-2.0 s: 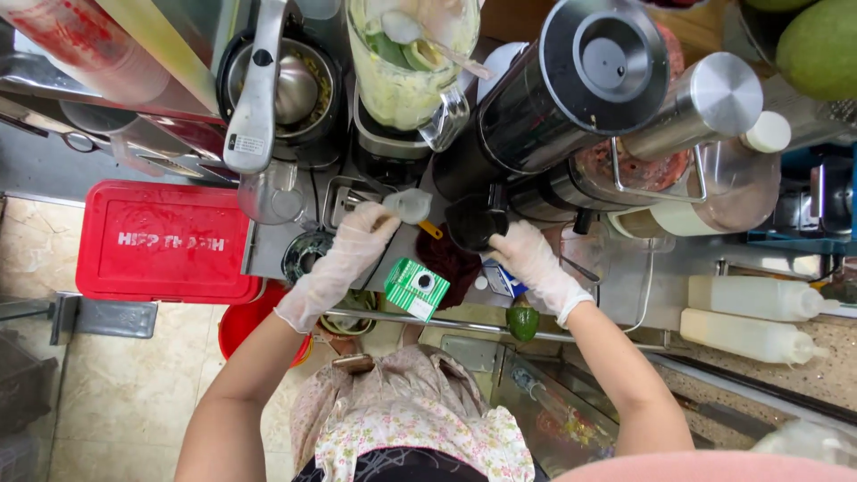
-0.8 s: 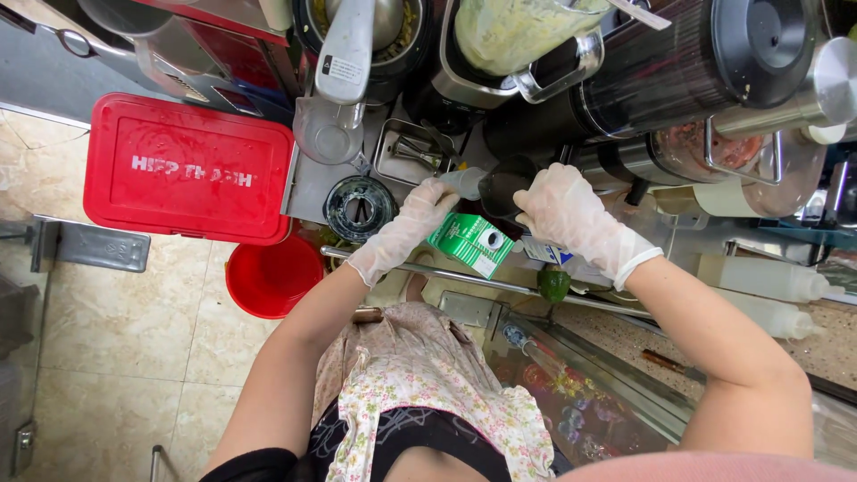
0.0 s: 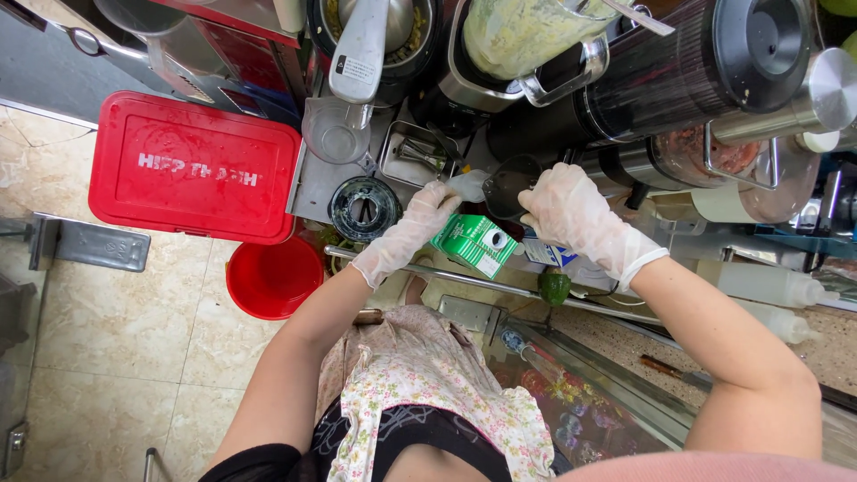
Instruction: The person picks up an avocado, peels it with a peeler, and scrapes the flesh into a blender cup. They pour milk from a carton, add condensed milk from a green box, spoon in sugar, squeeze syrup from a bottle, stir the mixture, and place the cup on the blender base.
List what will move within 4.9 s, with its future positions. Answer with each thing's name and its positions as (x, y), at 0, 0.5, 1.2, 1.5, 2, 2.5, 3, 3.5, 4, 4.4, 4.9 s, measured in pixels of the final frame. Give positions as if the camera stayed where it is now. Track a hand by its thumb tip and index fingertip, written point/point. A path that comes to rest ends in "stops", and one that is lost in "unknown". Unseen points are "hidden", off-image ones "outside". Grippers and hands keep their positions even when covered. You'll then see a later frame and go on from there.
small translucent measuring cup: (467, 186) (469, 188) (457, 106) outside outside (446, 90) (414, 173) (430, 169) stops
black plastic pitcher: (513, 189) (515, 191) (518, 204) (532, 205) (531, 204) (528, 210) (547, 190) (568, 185) stops
green carton: (477, 245) (477, 245) (477, 245) (477, 245) (477, 245) (477, 245) (477, 245) (477, 245) (483, 254) (498, 256) (503, 250)
left hand: (458, 201)/(453, 196) (459, 201)/(456, 196) (427, 120)/(430, 125) outside outside unknown
right hand: (525, 222)/(539, 205) (526, 224)/(540, 207) (540, 238)/(548, 229) (550, 238)/(557, 227) (555, 233)/(556, 222) (552, 239)/(554, 227) (565, 224)/(564, 212) (511, 264)/(510, 240) (517, 267)/(522, 246) (524, 263)/(520, 239) (509, 253)/(524, 235)

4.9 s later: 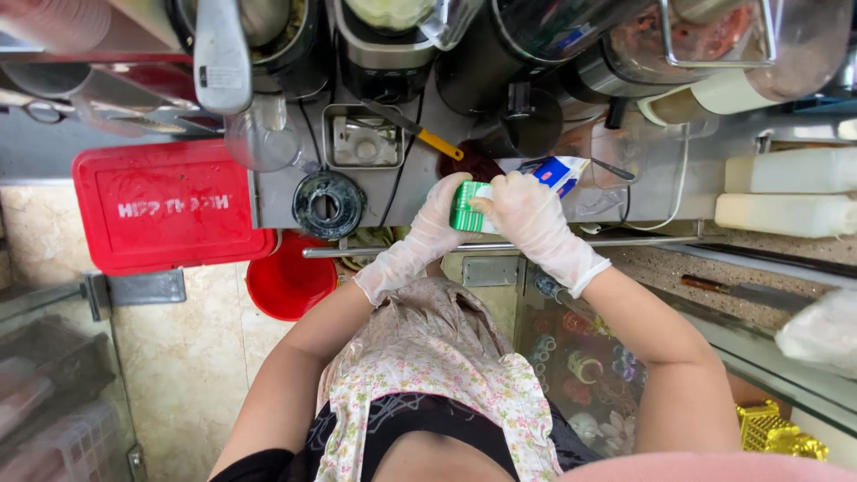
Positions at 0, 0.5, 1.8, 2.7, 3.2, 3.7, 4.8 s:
green carton: (474, 208) (469, 200) (535, 199) (494, 227) stops
squeeze bottle of cream-coloured condensed milk: (787, 214) (787, 214) (753, 256) (424, 306) outside outside outside
left hand: (479, 239)/(465, 179) (476, 232)/(463, 173) (515, 220)/(538, 173) (401, 367)/(455, 257) (270, 56)/outside outside outside
right hand: (478, 209)/(489, 188) (482, 191)/(505, 187) (737, 281)/(800, 238) (577, 158)/(559, 181) outside outside outside

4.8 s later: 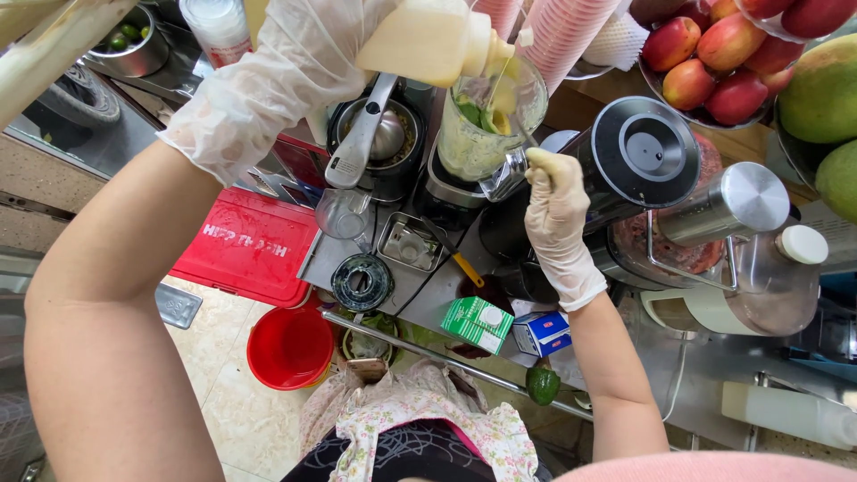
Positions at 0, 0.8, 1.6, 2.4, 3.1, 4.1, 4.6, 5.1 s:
squeeze bottle of cream-coloured condensed milk: (408, 37) (415, 47) (431, 41) (408, 38) hidden (449, 32) (425, 41) (423, 36)
left hand: (375, 49)/(388, 18) (372, 38)/(378, 20) (378, 42)/(396, 13) (392, 52)/(394, 12) unknown
right hand: (554, 165)/(552, 151) (574, 161)/(566, 148) (549, 163)/(548, 149) (559, 162)/(558, 144) (569, 156)/(562, 144) (558, 164)/(553, 152) (576, 161)/(566, 149) (537, 167)/(538, 156)

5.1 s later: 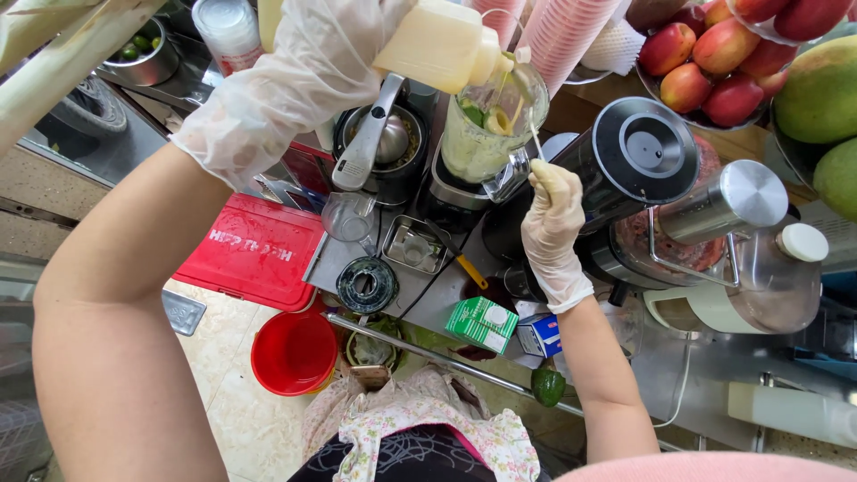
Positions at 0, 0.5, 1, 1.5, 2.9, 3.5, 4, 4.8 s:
squeeze bottle of cream-coloured condensed milk: (426, 43) (452, 48) (412, 61) (448, 102) (727, 455) outside hidden hidden
squeeze bottle of clear syrup: (795, 410) (795, 410) (795, 410) (795, 410) (810, 429) outside (685, 317) (298, 367)
long metal spoon: (533, 129) (537, 133) (539, 132) (556, 90) hidden hidden (499, 132) (499, 132)
left hand: (390, 47)/(406, 9) (424, 13)/(420, 13) (402, 84)/(393, 29) (436, 143)/(417, 74) (733, 440)/(781, 401) outside (613, 311)/(617, 222) (341, 382)/(382, 315)
right hand: (539, 171)/(540, 161) (580, 160)/(570, 148) (579, 160)/(572, 148) (565, 110)/(579, 48) (708, 436)/(748, 471) (690, 446)/(717, 463) unknown

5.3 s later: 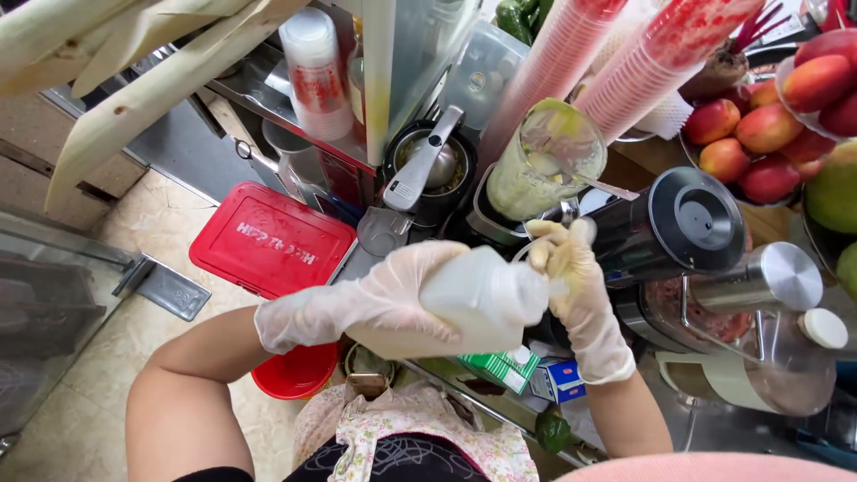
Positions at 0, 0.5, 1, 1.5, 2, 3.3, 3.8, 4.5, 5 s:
squeeze bottle of clear syrup: (449, 305) (416, 119) (437, 86) (440, 82) (439, 81) (408, 90) (423, 83) (427, 82) (433, 89)
long metal spoon: (589, 181) (566, 170) (573, 182) (579, 182) (576, 183) (570, 185) (566, 182) (563, 182) (555, 185)
left hand: (453, 342)/(479, 265) (446, 139)/(463, 79) (452, 123)/(487, 64) (457, 118)/(487, 67) (450, 131)/(481, 66) (459, 102)/(467, 74) (466, 94)/(482, 70) (447, 102)/(476, 71) (451, 113)/(478, 74)
right hand: (563, 223)/(531, 232) (594, 170)/(591, 168) (589, 210)/(590, 204) (613, 213)/(609, 205) (588, 214)/(593, 206) (592, 211)/(593, 205) (602, 218)/(600, 210) (600, 218)/(597, 208) (585, 225)/(587, 213)

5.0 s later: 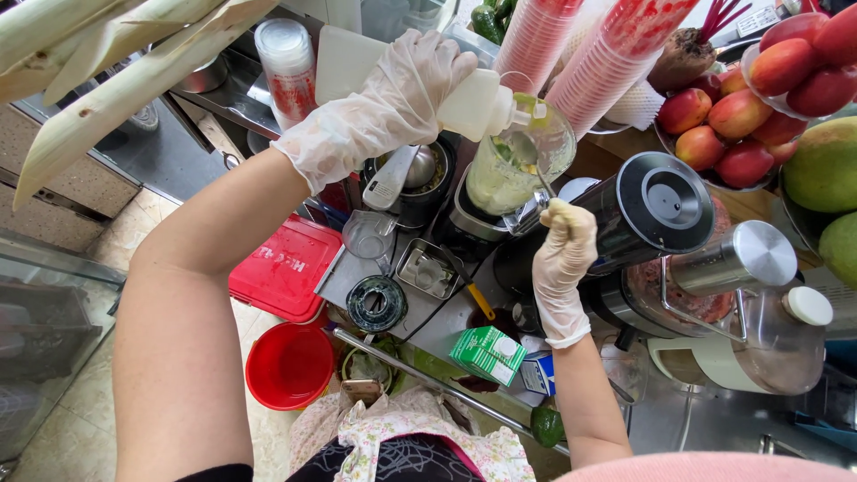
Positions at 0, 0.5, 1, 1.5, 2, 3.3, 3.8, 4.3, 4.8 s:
squeeze bottle of clear syrup: (415, 83) (412, 75) (421, 79) (413, 76) (449, 120) (800, 457) (721, 470) stops
long metal spoon: (542, 178) (550, 175) (543, 179) (556, 176) (575, 172) hidden (462, 204) (525, 179) (584, 212)
left hand: (435, 108)/(460, 68) (435, 95)/(462, 67) (440, 102)/(469, 63) (434, 99)/(463, 70) (471, 151)/(468, 85) unknown
right hand: (571, 213)/(573, 201) (588, 207)/(584, 198) (546, 213)/(549, 205) (595, 208)/(590, 198) (603, 193)/(651, 159) (765, 445)/outside (752, 429)/(839, 469) (486, 181)/(536, 148) (553, 200)/(545, 198)

